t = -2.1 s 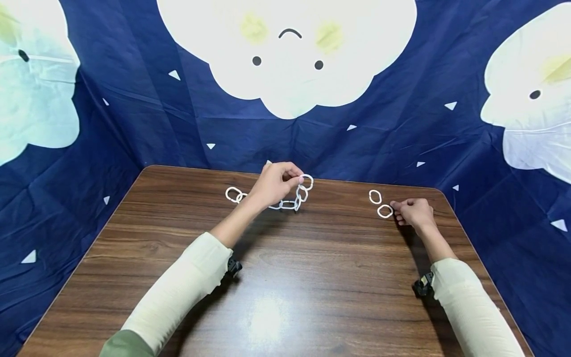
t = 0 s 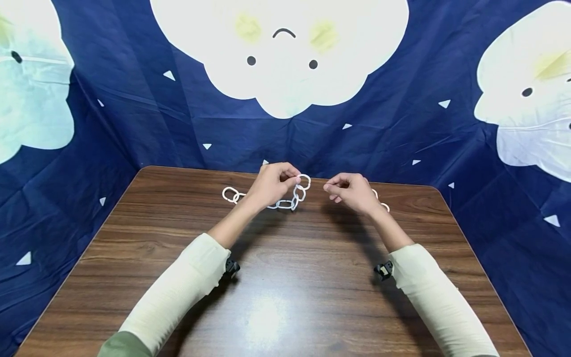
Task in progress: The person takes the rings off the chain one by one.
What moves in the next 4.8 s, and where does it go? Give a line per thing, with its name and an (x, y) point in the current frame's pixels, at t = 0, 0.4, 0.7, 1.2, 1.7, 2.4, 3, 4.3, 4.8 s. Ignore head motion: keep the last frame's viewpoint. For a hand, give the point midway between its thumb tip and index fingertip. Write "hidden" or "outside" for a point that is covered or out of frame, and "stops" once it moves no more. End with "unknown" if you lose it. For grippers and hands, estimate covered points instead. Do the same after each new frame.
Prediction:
left hand: (292, 178) (292, 177) (293, 178) (293, 178) (293, 178) (292, 179) (293, 180) (289, 182) (294, 191)
right hand: (318, 188) (307, 186) (302, 187) (300, 184) stops

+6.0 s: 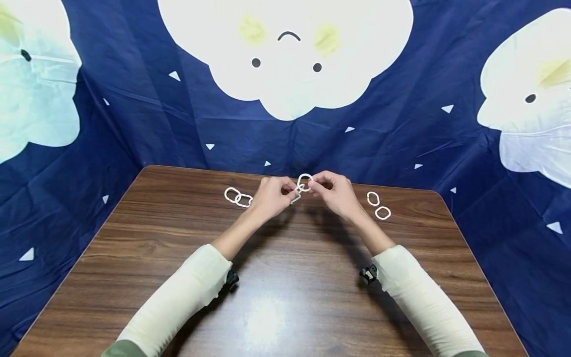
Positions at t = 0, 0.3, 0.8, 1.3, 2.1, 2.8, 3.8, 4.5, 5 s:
white plastic ring: (305, 182) (305, 182) (307, 186) (307, 189) (310, 194) (318, 196) (336, 202) (349, 209) (357, 213)
left hand: (290, 192) (286, 189) (285, 184) (286, 183) (287, 185) (282, 181) (290, 182) stops
right hand: (301, 183) (301, 183) (303, 183) (304, 187) (305, 192) (313, 194) (332, 199) (344, 209) (352, 214)

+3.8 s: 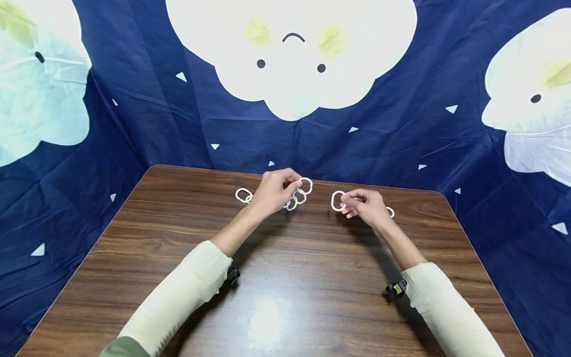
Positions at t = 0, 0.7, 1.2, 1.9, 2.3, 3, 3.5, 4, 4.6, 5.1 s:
white plastic ring: (339, 201) (352, 208) (360, 212) (367, 210) (365, 214) (365, 214) (365, 214) (365, 214) (365, 214) hidden
right hand: (335, 199) (348, 209) (356, 214) (362, 215) (362, 216) (355, 204) (342, 198) (331, 196) (321, 190) (308, 187)

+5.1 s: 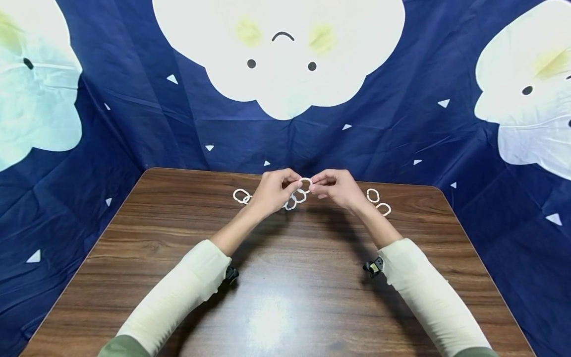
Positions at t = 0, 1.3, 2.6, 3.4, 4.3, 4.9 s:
white plastic ring chain: (292, 201) (289, 202) (249, 199) (248, 200) (288, 201) (287, 201)
left hand: (294, 182) (290, 181) (292, 197) (289, 195) (286, 186) (285, 183)

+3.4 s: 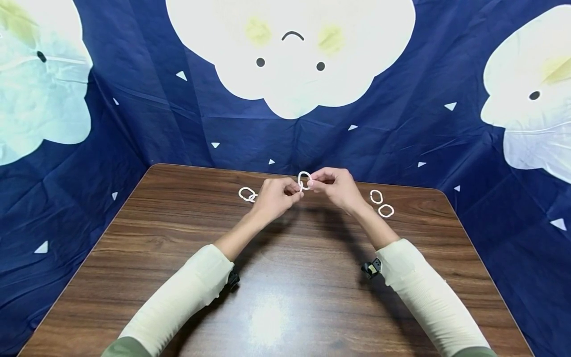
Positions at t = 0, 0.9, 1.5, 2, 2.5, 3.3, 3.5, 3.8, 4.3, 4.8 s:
white plastic ring chain: (253, 197) (293, 200) (292, 200) (292, 201) (291, 201) (290, 199) (290, 199) (292, 199) (297, 198) (299, 198)
white plastic ring: (305, 180) (307, 180) (309, 186) (311, 190) (311, 192) (325, 191) (330, 192) (336, 194) (344, 196) (349, 198)
left hand: (294, 193) (291, 185) (290, 182) (289, 182) (288, 184) (285, 179) (287, 179) (288, 179) (295, 178) (297, 178)
right hand: (301, 182) (303, 181) (305, 184) (305, 187) (305, 190) (322, 189) (327, 190) (332, 192) (340, 194) (345, 197)

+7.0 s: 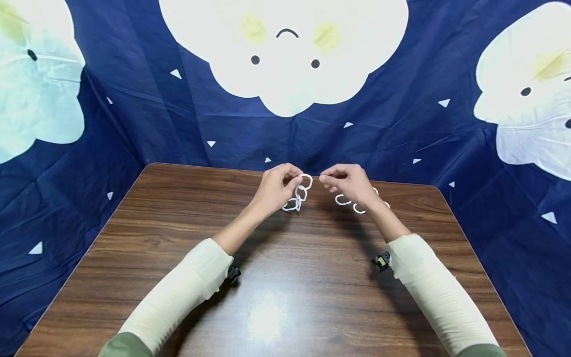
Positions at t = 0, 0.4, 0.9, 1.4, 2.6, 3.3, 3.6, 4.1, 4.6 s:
left hand: (294, 177) (295, 178) (297, 179) (297, 180) (296, 192) (292, 189) (290, 187) (289, 184) (291, 182)
right hand: (313, 178) (303, 178) (299, 180) (301, 181) (303, 178) (305, 176) (304, 179) (305, 181) (308, 183)

